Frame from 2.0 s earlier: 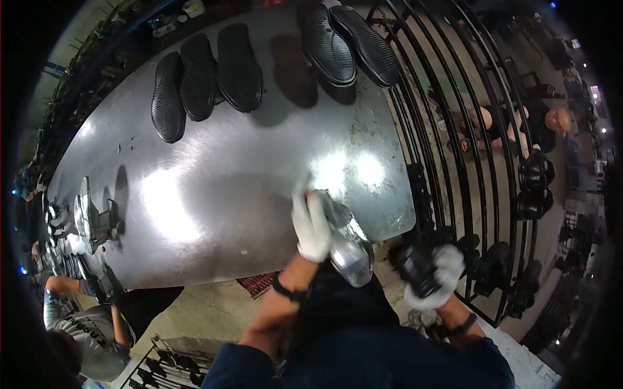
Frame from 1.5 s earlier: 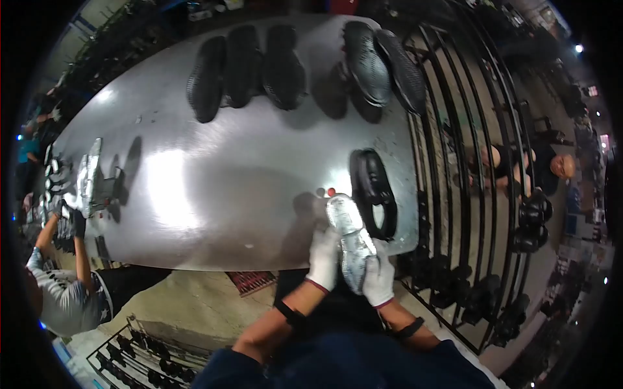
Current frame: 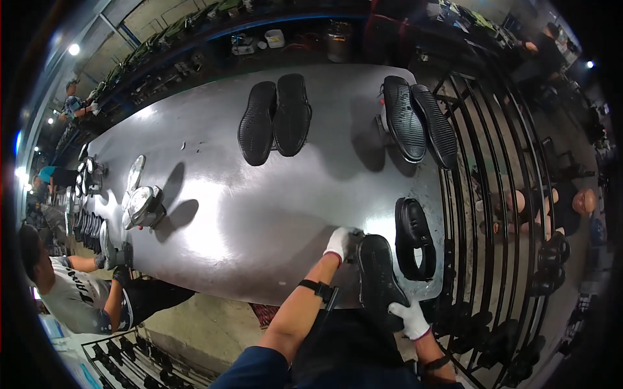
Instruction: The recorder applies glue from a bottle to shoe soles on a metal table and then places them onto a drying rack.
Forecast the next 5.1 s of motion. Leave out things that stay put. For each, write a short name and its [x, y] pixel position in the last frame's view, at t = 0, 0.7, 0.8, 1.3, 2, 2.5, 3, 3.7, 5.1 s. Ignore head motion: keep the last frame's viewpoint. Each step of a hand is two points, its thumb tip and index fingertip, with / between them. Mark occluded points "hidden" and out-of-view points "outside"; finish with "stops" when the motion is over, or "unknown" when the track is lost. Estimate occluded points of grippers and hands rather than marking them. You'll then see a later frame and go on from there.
black leather shoe: [415, 238] [415, 238] [415, 238] [420, 223] [410, 212] [430, 310] hidden hidden hidden
black leather shoe: [380, 280] [454, 329] [477, 306] [397, 229] [389, 217] [436, 299] hidden hidden hidden
black leather shoe: [291, 114] [291, 114] [291, 114] [291, 114] [291, 114] hidden hidden [299, 138] [430, 340]
silver metal shoe last: hidden [398, 298] [385, 295] [385, 285] [143, 213] stops
left hand: [360, 235]/[361, 233] [374, 275]/[374, 261] [359, 234]/[353, 218] [367, 273]/[366, 262] [221, 239]/[231, 228] [314, 257]/[317, 260] [323, 259]/[324, 252] [298, 166]/[293, 161] [394, 279]/[391, 268]
right hand: [390, 306]/[394, 283] [409, 356]/[429, 348] [430, 332]/[459, 326] [406, 253]/[422, 244] [403, 242]/[406, 246] [427, 306]/[428, 308] [445, 290]/[440, 289] [399, 246]/[394, 247] [417, 345]/[440, 341]

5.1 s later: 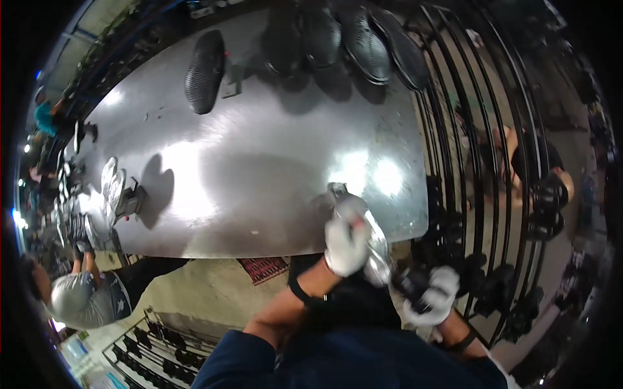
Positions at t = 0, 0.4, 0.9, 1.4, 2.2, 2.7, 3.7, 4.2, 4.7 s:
black leather shoe: [414, 287] [388, 178] [388, 178] [388, 178] [388, 178] [388, 178] [405, 157] [409, 155] [430, 240]
black leather shoe: [204, 71] [204, 71] [204, 71] [206, 73] [349, 217] [350, 232] [376, 166] [382, 172] [420, 236]
silver metal shoe last: [365, 238] [359, 227] [272, 174] [128, 190] stops
silver metal shoe last: hidden hidden hidden hidden hidden hidden [366, 218] [148, 200] hidden
left hand: [365, 215]/[360, 202] [329, 164]/[338, 169] [240, 173]/[257, 159] [208, 88]/[218, 84] [320, 171]/[323, 169] [324, 185]/[322, 173] [354, 201]/[349, 189] [139, 218]/[149, 197] [234, 207]/[245, 209]
right hand: [401, 292]/[425, 289] [393, 238]/[403, 224] [338, 179]/[336, 167] [367, 195]/[370, 188] [366, 251]/[371, 223] [335, 247]/[350, 221] [397, 186]/[403, 189] [394, 185]/[399, 180] [423, 243]/[420, 241]

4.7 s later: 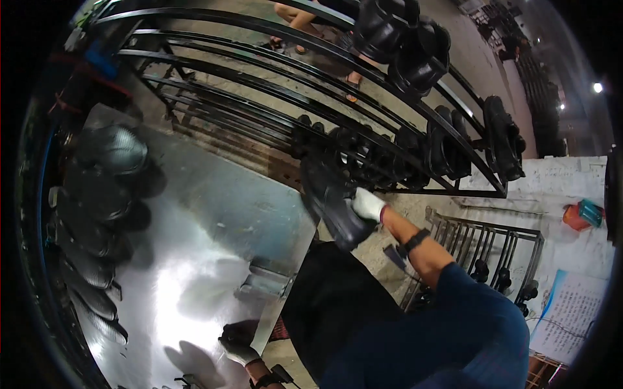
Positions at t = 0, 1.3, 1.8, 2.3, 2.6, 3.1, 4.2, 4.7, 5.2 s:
black leather shoe: hidden [120, 154] [243, 278] [264, 319] [315, 296] [238, 218] stops
black leather shoe: [96, 192] [96, 192] [96, 192] [96, 192] [96, 192] [96, 192] [208, 261] [239, 303] [319, 335]
silver metal shoe last: hidden hidden hidden hidden [276, 300] [272, 287] outside stops
left hand: [218, 338]/[224, 329] [233, 312]/[235, 308] [198, 256]/[200, 247] [225, 290]/[218, 281] [197, 291]/[182, 275] [237, 290]/[232, 278] [187, 263]/[181, 257] [201, 251]/[197, 251] [202, 305]/[185, 295]
right hand: [340, 201]/[338, 200] [138, 161]/[141, 167] [273, 307]/[264, 282] [285, 324]/[256, 312] [334, 279]/[353, 284] [286, 295]/[278, 272] [251, 259]/[241, 236] [221, 323]/[195, 280] [347, 317]/[351, 318]

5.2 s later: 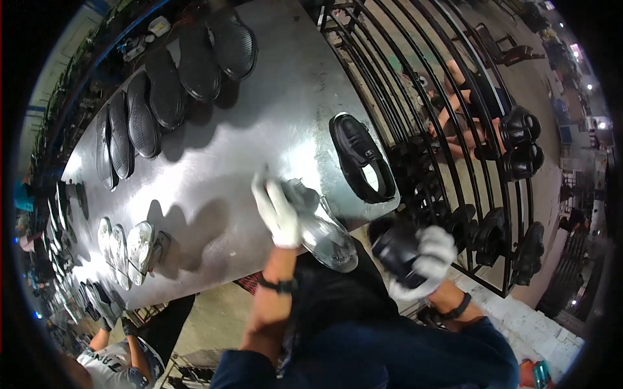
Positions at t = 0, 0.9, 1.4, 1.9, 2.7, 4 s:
black leather shoe: [361, 158] [350, 128] [345, 139] [441, 203] hidden hidden
black leather shoe: [401, 253] [328, 146] [318, 159] [426, 195] hidden hidden
black leather shoe: [232, 41] [232, 41] hidden hidden [233, 41] [276, 117]
silver metal shoe last: [323, 233] [319, 197] [159, 255] [158, 257] stops
left hand: [275, 185]/[265, 166] [306, 189]/[299, 178] [149, 266]/[159, 244] [220, 244]/[234, 245] [250, 185]/[255, 186] [260, 148]/[248, 140]
right hand: [392, 273]/[416, 262] [358, 157]/[366, 157] [344, 177]/[348, 181] [443, 192]/[439, 198] [249, 56]/[246, 59] [306, 150]/[302, 149]

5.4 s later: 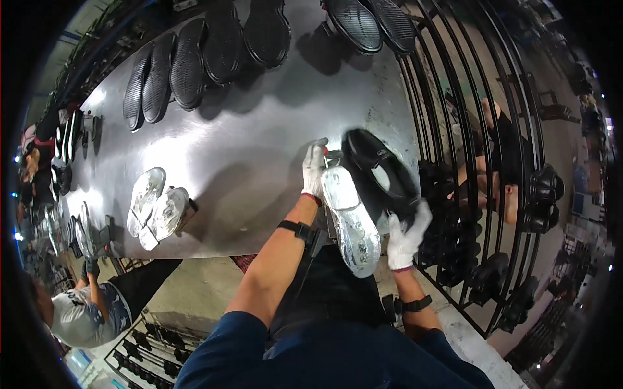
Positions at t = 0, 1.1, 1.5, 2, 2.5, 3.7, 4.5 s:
black leather shoe: [266, 29] hidden hidden hidden [273, 20] [322, 190] [395, 303]
silver metal shoe last: [146, 199] [137, 200] [103, 207] [89, 208] stops
silver metal shoe last: [165, 217] [159, 218] [115, 216] [98, 217] stops
silver metal shoe last: [350, 222] [189, 229] [127, 223] [118, 213] [113, 211] stops
left hand: [318, 143]/[326, 140] [209, 223]/[211, 213] [143, 220]/[147, 208] [121, 228]/[129, 212] [203, 202]/[207, 202] [292, 137]/[301, 140] [354, 250]/[354, 226]
right hand: [399, 219]/[423, 204] [161, 171]/[164, 166] [113, 180]/[115, 180] [115, 178]/[116, 174] [289, 46]/[278, 45] [340, 226]/[348, 204] [373, 325]/[389, 312]

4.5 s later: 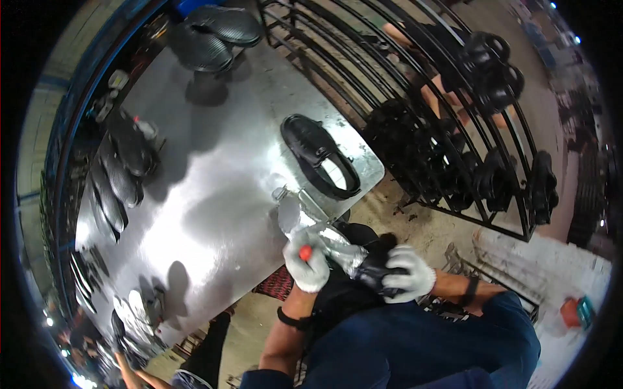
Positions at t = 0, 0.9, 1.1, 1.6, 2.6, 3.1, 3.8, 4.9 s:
black leather shoe: [319, 156] [309, 111] [311, 107] [309, 118] hidden hidden hidden hidden
black leather shoe: [378, 270] [298, 137] [303, 141] [300, 153] hidden hidden hidden hidden
black leather shoe: [131, 143] [131, 143] [131, 143] [131, 143] [131, 143] [133, 135] [306, 198] [370, 212]
silver metal shoe last: [323, 238] [307, 214] [284, 211] [161, 299] [153, 303] stops
left hand: [305, 242]/[292, 221] [292, 206]/[287, 189] [264, 205]/[267, 190] [155, 312]/[155, 293] [207, 214]/[213, 207] [153, 145]/[155, 145] [261, 176]/[260, 173] [249, 182]/[241, 168]
right hand: [379, 297]/[380, 280] [320, 146]/[329, 140] [321, 139]/[328, 132] [311, 153]/[323, 144] [362, 135]/[357, 144] [322, 161]/[325, 174] [333, 219]/[331, 196] [377, 222]/[396, 211]

